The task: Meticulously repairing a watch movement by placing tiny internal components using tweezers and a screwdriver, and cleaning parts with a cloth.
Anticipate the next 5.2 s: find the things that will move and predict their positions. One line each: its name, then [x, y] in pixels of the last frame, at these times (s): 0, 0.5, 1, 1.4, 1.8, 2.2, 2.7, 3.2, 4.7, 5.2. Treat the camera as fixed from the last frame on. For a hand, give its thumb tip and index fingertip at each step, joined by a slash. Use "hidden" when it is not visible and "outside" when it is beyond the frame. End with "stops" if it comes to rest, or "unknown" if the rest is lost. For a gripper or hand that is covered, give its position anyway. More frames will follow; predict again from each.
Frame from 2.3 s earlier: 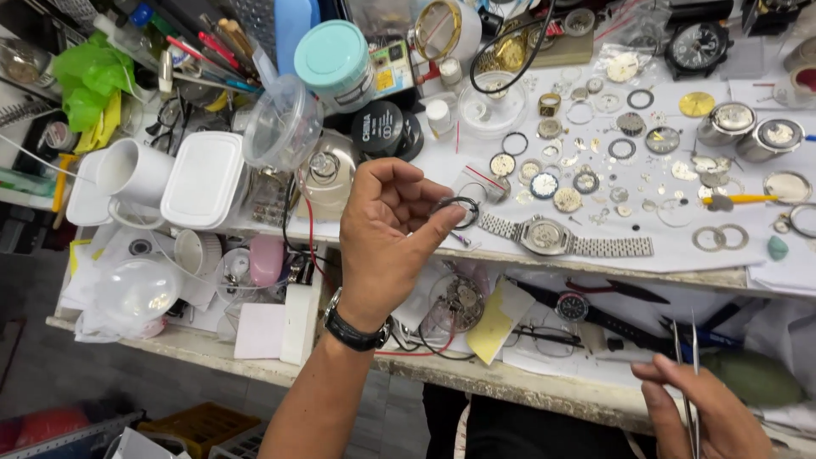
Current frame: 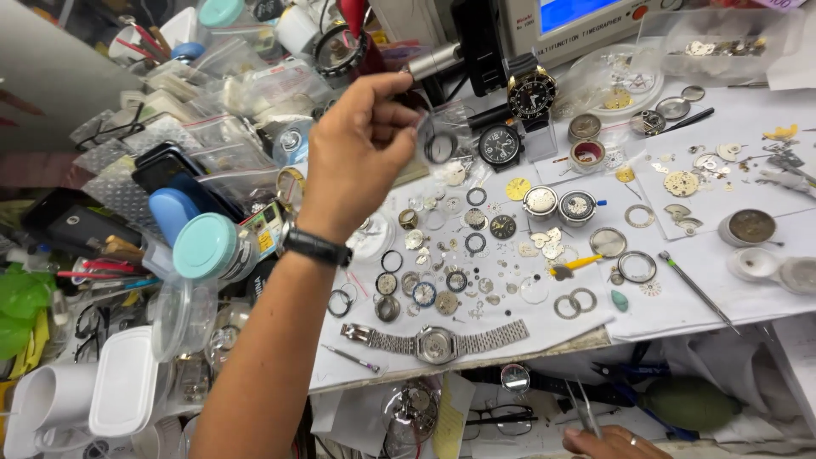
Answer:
long steel tweezers: [584, 411] outside outside outside outside outside outside outside outside [774, 396]
clear plastic bag of thin gaskets: [440, 140] [437, 417] outside [452, 433] [459, 428] [469, 419] [571, 347] [584, 361] [456, 142] hidden
thin black rubber gasket: hidden hidden hidden hidden hidden [489, 409] [542, 369] [595, 329] hidden [643, 327]
left hand: [412, 133]/[410, 84] [438, 388]/[397, 316] [457, 423]/[416, 362] [481, 425]/[437, 384] [484, 425]/[438, 384] [491, 430]/[451, 375] [588, 356]/[589, 339] [566, 381]/[547, 386] [439, 162]/[438, 154] [442, 187]/[434, 182]
right hand: outside/[560, 435] outside/[583, 436] outside outside outside outside [658, 405]/[671, 401] [687, 371]/[710, 355] [727, 369]/[743, 365] [738, 377]/[763, 372]

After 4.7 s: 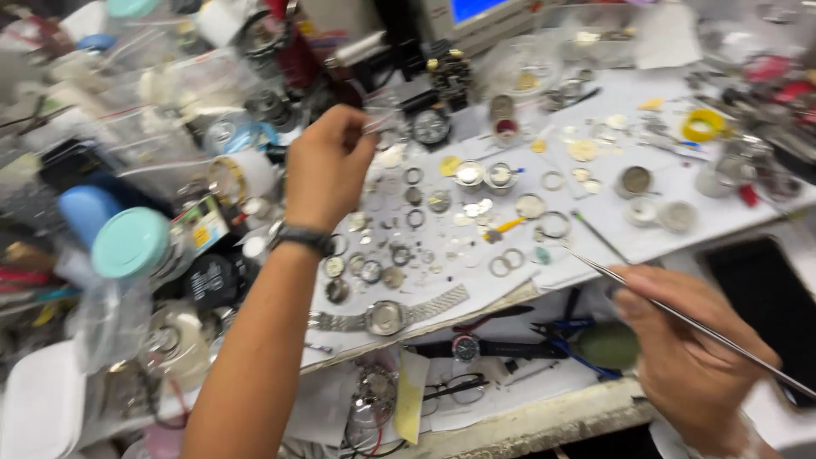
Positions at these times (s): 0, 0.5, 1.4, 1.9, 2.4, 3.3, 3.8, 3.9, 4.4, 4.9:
long steel tweezers: [695, 325] [660, 312] [577, 411] [528, 389] [553, 409] [501, 360] [589, 346] [590, 369] outside outside
clear plastic bag of thin gaskets: [384, 117] hidden hidden [365, 176] hidden hidden hidden hidden hidden hidden
thin black rubber gasket: hidden [560, 274] hidden hidden hidden [452, 370] hidden hidden hidden hidden
round black CHINA grease case lid: [212, 279] [212, 279] [212, 279] [209, 277] [260, 370] [420, 381] [462, 368] [459, 383] [463, 407] [458, 402]
round grease case base with blue sponge: [217, 283] [217, 283] [217, 283] [215, 281] [260, 376] [450, 374] [463, 372] [463, 386] [476, 408] [469, 404]
left hand: [370, 139]/[369, 131] [379, 170]/[371, 165] outside/[391, 455] [248, 281]/[175, 288] [302, 373]/[241, 339] [440, 413]/[416, 351] [475, 401]/[460, 338] [480, 417]/[459, 351] [468, 456]/[467, 378] [458, 446]/[460, 377]
right hand: [621, 290]/[631, 283] [634, 302]/[651, 295] [530, 379]/[528, 387] [518, 395]/[500, 379] [511, 394]/[507, 385] [470, 369]/[468, 360] [538, 347]/[532, 347] [560, 368]/[543, 357] [490, 445]/[487, 378] [481, 434]/[469, 389]

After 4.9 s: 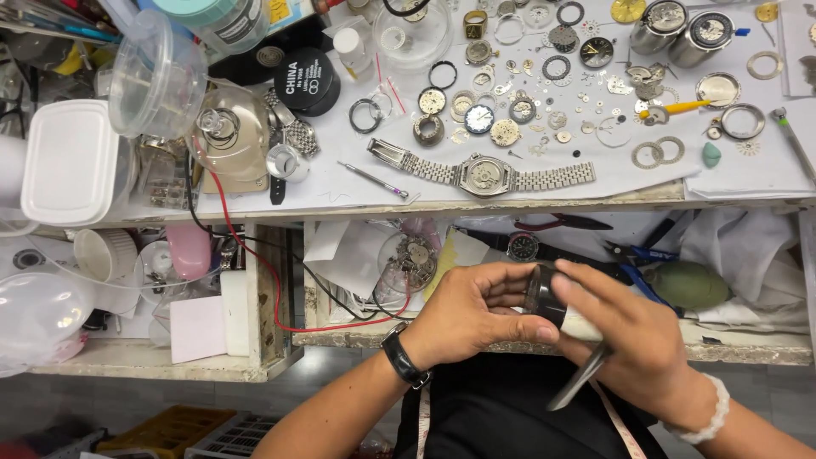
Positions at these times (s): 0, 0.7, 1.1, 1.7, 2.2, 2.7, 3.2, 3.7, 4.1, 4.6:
long steel tweezers: [584, 372] [561, 334] [719, 276] [619, 269] [602, 289] [601, 294] [684, 291] [708, 331] [697, 321] [648, 335]
thin black rubber gasket: hidden hidden hidden hidden [472, 263] [484, 271] hidden hidden hidden [550, 248]
round black CHINA grease case lid: [541, 293] [513, 271] [517, 262] [470, 262] [465, 266] [476, 276] [496, 272] [537, 263] [529, 261] [521, 255]
round grease case base with blue sponge: [556, 298] [526, 271] [525, 265] stops
left hand: [544, 334]/[546, 270] [535, 301]/[505, 246] [503, 285]/[532, 232] [490, 296]/[479, 233] [457, 284]/[484, 233] [457, 295]/[495, 238] [508, 308]/[503, 239] [534, 292]/[547, 231] [544, 304]/[539, 226] [543, 255]/[534, 251]
right hand: [548, 331]/[562, 284] [529, 329]/[549, 253] [666, 262]/[631, 293] [582, 264]/[579, 252] [565, 288]/[570, 271] [557, 290]/[562, 277] [634, 280]/[639, 272] [652, 292]/[659, 287] [641, 280]/[645, 275] [611, 298]/[608, 287]

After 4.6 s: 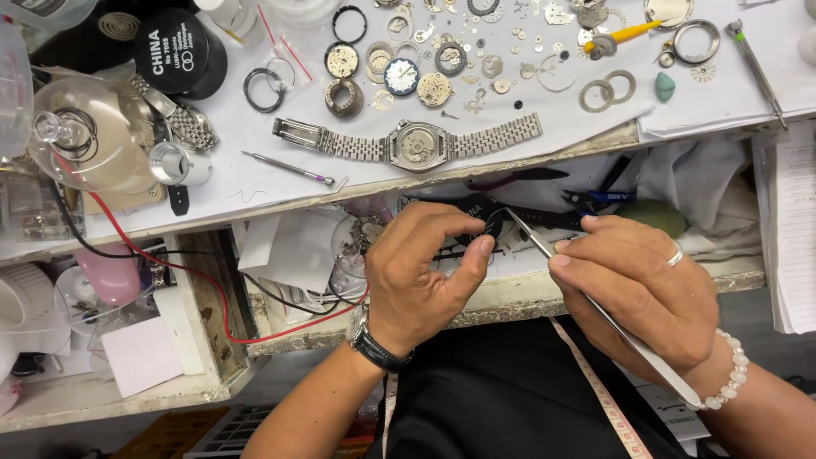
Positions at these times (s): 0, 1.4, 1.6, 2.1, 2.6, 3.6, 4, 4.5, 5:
long steel tweezers: [603, 309] [577, 218] [570, 218] [615, 210] [573, 165] [567, 168] [568, 177] [558, 190] [562, 200]
thin black rubber gasket: [492, 224] [473, 242] [468, 242] [491, 225] [434, 156] [430, 152] [411, 144] stops
left hand: [486, 233]/[477, 228] [447, 238]/[451, 253] [446, 240]/[450, 252] [408, 226]/[416, 251] [414, 231]/[325, 169] [411, 221]/[364, 167] [421, 219]/[381, 165] stops
right hand: [562, 271]/[558, 261] [564, 229]/[549, 212] [557, 227]/[543, 220] [603, 220]/[586, 209] [538, 169]/[535, 157] [518, 166]/[524, 162] [511, 172]/[518, 162] [505, 179]/[511, 167] [509, 184]/[519, 170]

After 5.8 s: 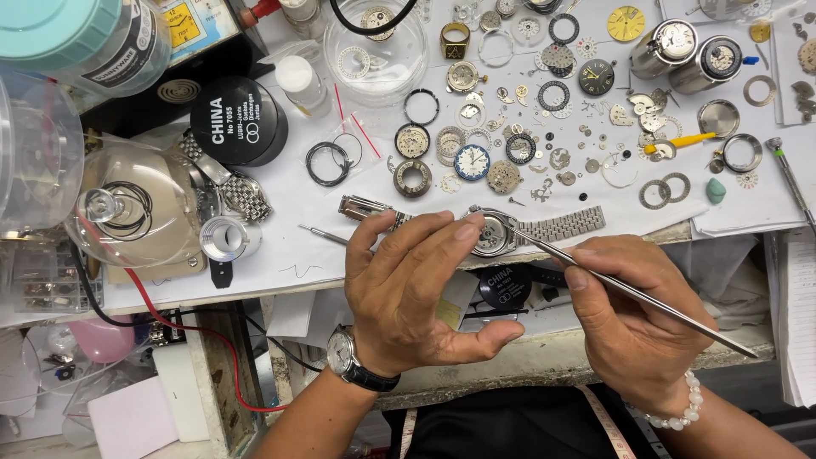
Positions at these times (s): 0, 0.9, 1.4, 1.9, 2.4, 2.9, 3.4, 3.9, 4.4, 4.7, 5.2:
long steel tweezers: [634, 293] [627, 287] [622, 291] [647, 295] [644, 299] [636, 305] [635, 291] [583, 324] [579, 320] [592, 348] [598, 331]
left hand: [520, 326]/[467, 239] [533, 330]/[477, 223] [524, 335]/[471, 243] [525, 331]/[472, 240] [523, 330]/[473, 238] [516, 354]/[485, 265] [509, 348]/[469, 263] [507, 354]/[472, 269] [507, 330]/[458, 259] [506, 266]/[469, 228] [501, 274]/[473, 233]
right hand: [574, 265]/[581, 257] [569, 262]/[576, 252] [561, 262]/[572, 252] [582, 270]/[591, 261] [578, 275]/[585, 267] [570, 282]/[577, 277] [574, 269]/[586, 256] [545, 293]/[560, 287] [547, 293]/[552, 285] [560, 325]/[569, 313] [553, 295]/[569, 289]

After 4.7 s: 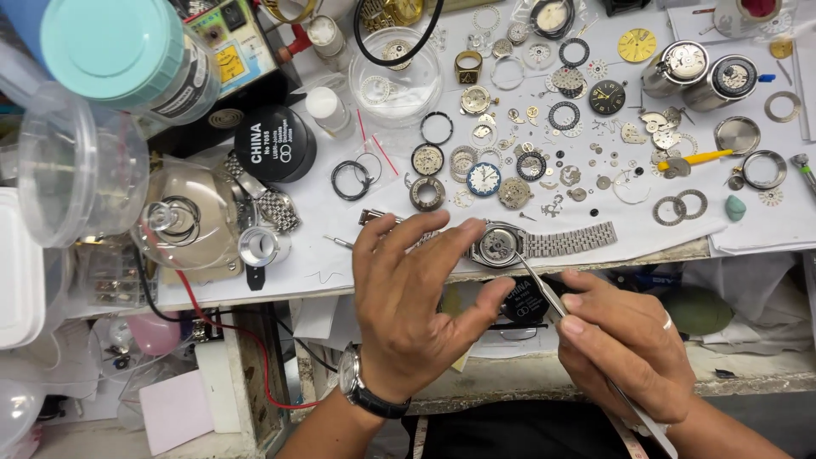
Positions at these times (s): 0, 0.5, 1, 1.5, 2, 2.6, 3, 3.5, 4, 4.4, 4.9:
long steel tweezers: [597, 357] [602, 340] [582, 330] [607, 394] [609, 448] [629, 375] [619, 402] [614, 383] [652, 361] [645, 367] [644, 327]
thin black rubber gasket: [497, 245] [500, 245] [499, 244] [512, 306] [551, 388] [546, 382] [548, 399] [543, 371] [548, 356] [550, 375] [545, 377]
left hand: [510, 274]/[472, 236] [504, 281]/[474, 241] [502, 274]/[473, 235] [483, 285]/[474, 267] [525, 346]/[509, 338] [525, 373]/[515, 364] [525, 373]/[553, 398] [518, 341]/[510, 332] [550, 376]/[511, 303] [534, 362]/[518, 346] [518, 363]/[488, 299]
right hand: [566, 334]/[573, 321] [559, 303]/[572, 297] [553, 302]/[556, 288] [595, 406]/[600, 380] [534, 431]/[533, 422] [558, 395]/[552, 355] [549, 399]/[548, 394] [548, 405]/[540, 400] [563, 373]/[560, 358] [562, 385]/[560, 378] [597, 324]/[571, 288]

